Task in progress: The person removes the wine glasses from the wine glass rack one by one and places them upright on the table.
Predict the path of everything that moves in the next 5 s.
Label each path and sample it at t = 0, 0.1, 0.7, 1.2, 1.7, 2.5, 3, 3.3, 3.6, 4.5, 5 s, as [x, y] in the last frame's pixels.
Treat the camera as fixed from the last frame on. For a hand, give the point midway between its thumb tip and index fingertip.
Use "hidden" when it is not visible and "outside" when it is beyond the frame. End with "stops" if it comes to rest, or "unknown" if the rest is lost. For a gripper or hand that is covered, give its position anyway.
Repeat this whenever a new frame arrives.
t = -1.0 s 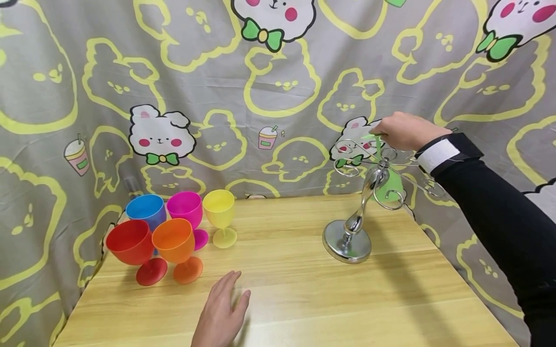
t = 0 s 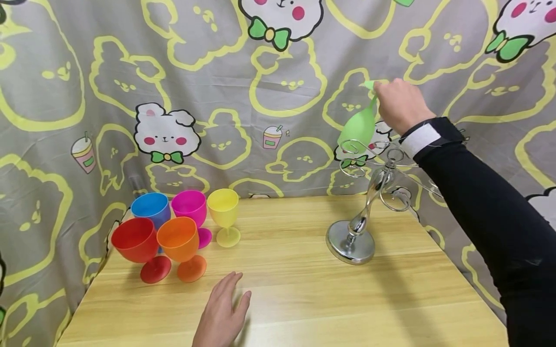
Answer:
green plastic wine glass: [360, 125] [363, 119] [364, 146] [334, 243] [315, 257] [291, 270] [287, 269] [283, 266] [271, 259] [233, 262] [228, 256]
left hand: [252, 283] [252, 283] [253, 283] [258, 282] [266, 280] [296, 287] [289, 286] [286, 281] [276, 276] [240, 279] [237, 272]
right hand: [394, 95] [399, 89] [428, 101] [395, 209] [344, 263] [300, 294] [294, 294] [289, 296] [290, 299] [322, 281] [323, 283]

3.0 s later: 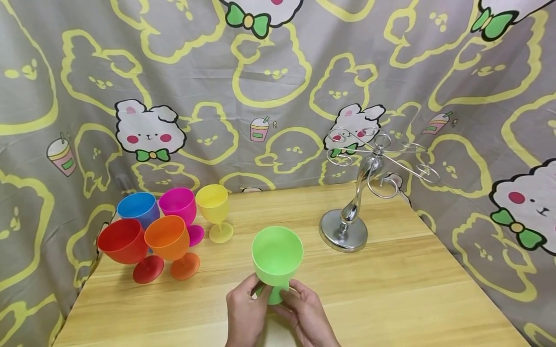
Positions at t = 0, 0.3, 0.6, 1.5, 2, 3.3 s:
green plastic wine glass: [277, 263] [273, 260] [260, 254] [224, 259] [218, 253] [210, 237]
left hand: [279, 279] [276, 275] [265, 270] [231, 275] [229, 267] [222, 251]
right hand: [286, 287] [280, 289] [281, 293] [313, 272] [314, 274] [316, 277]

